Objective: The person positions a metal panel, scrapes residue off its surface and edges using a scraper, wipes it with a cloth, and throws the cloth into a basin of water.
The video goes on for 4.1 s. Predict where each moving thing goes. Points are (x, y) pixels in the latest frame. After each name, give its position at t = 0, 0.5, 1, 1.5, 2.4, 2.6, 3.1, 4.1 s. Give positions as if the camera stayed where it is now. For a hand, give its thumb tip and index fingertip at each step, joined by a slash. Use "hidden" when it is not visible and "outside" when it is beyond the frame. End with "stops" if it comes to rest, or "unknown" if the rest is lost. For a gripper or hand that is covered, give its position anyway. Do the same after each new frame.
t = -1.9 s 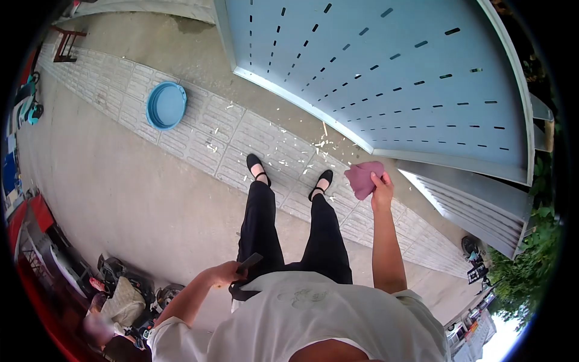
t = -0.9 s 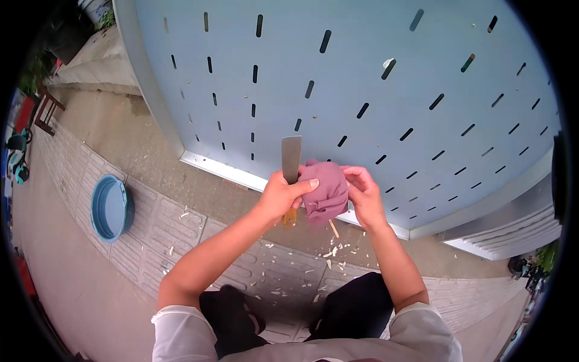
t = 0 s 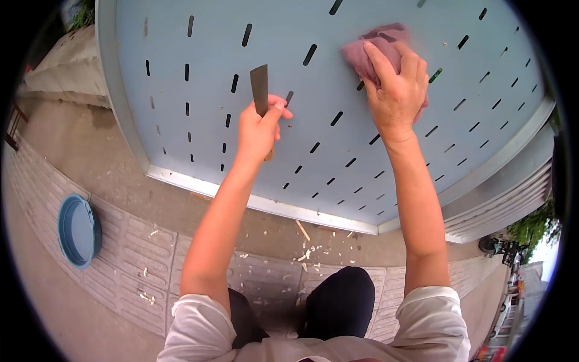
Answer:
pink cloth: (380, 56) (393, 68) (389, 189) (424, 160) (456, 171) (394, 214) (365, 233) (342, 231)
metal scraper with wooden handle: (261, 103) (260, 105) (259, 105) (262, 105) (272, 112) (271, 110) (270, 112) hidden
left hand: (280, 104)/(284, 103) (279, 107)/(281, 109) (280, 108)/(282, 110) (282, 105)/(283, 109) (289, 109)/(289, 113) (288, 111)/(288, 113) (285, 115)/(285, 117) (283, 115)/(279, 119)
right hand: (369, 74)/(368, 51) (387, 77)/(400, 55) (392, 191)/(399, 175) (422, 166)/(437, 160) (452, 174)/(465, 172) (400, 214)/(411, 206) (367, 227)/(372, 223) (342, 224)/(348, 216)

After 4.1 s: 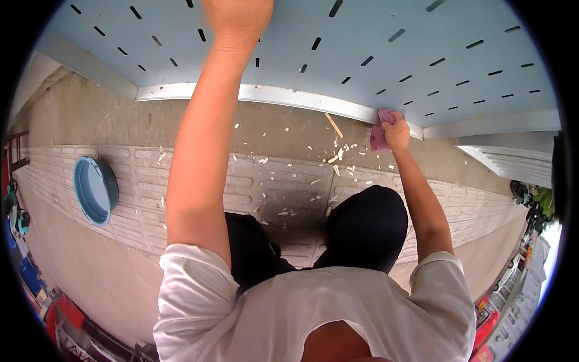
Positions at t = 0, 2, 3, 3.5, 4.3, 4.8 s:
pink cloth: (382, 130) (252, 119) (297, 109) (385, 131) (297, 109) (376, 127)
right hand: (383, 122)/(390, 112) (241, 110)/(232, 99) (319, 117)/(306, 102) (388, 122)/(394, 111) (304, 107)/(295, 90) (380, 119)/(385, 108)

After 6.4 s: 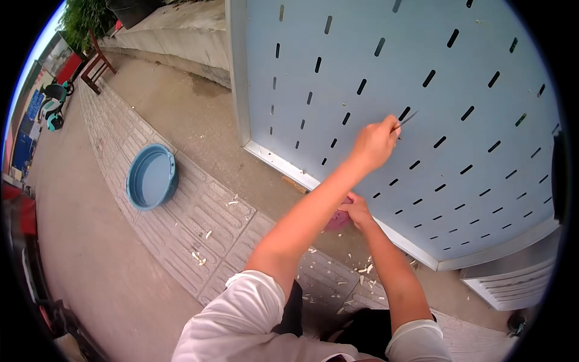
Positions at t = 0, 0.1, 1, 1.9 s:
pink cloth: (339, 217) (343, 217) (341, 190) outside
metal scraper with wooden handle: (401, 124) (410, 126) (278, 74) (224, 51)
left hand: (398, 131)/(394, 133) (407, 136)/(402, 138) (295, 76)/(292, 78) (229, 53)/(226, 46)
right hand: (339, 206)/(339, 196) (350, 207)/(348, 195) (360, 177)/(342, 170) unknown

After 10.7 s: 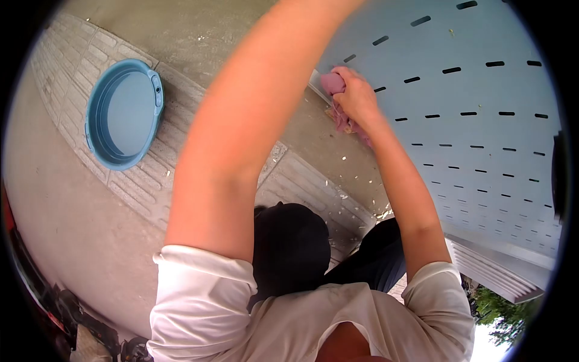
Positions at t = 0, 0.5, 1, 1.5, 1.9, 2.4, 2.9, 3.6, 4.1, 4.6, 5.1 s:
pink cloth: hidden hidden hidden (408, 173) (431, 213) (433, 222) (440, 231) (415, 249) (411, 261) (407, 260) (431, 250)
metal scraper with wooden handle: hidden hidden hidden hidden hidden (468, 158) (431, 192) (427, 213) (436, 221) (438, 224) (431, 228)

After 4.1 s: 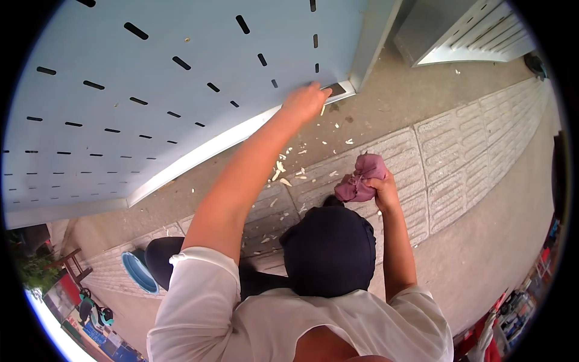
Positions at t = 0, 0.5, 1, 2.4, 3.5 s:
pink cloth: (361, 177) (365, 175) (362, 134) (122, 210) (113, 294)
metal scraper with wooden handle: (329, 91) (341, 86) (309, 120) hidden hidden
left hand: (317, 101)/(329, 90) (329, 94)/(337, 88) (293, 136)/(310, 123) (205, 326)/(208, 322) (200, 317)/(208, 319)
right hand: (366, 181)/(364, 165) (369, 179)/(367, 164) (366, 137)/(364, 118) (125, 205)/(120, 203) (122, 283)/(128, 279)

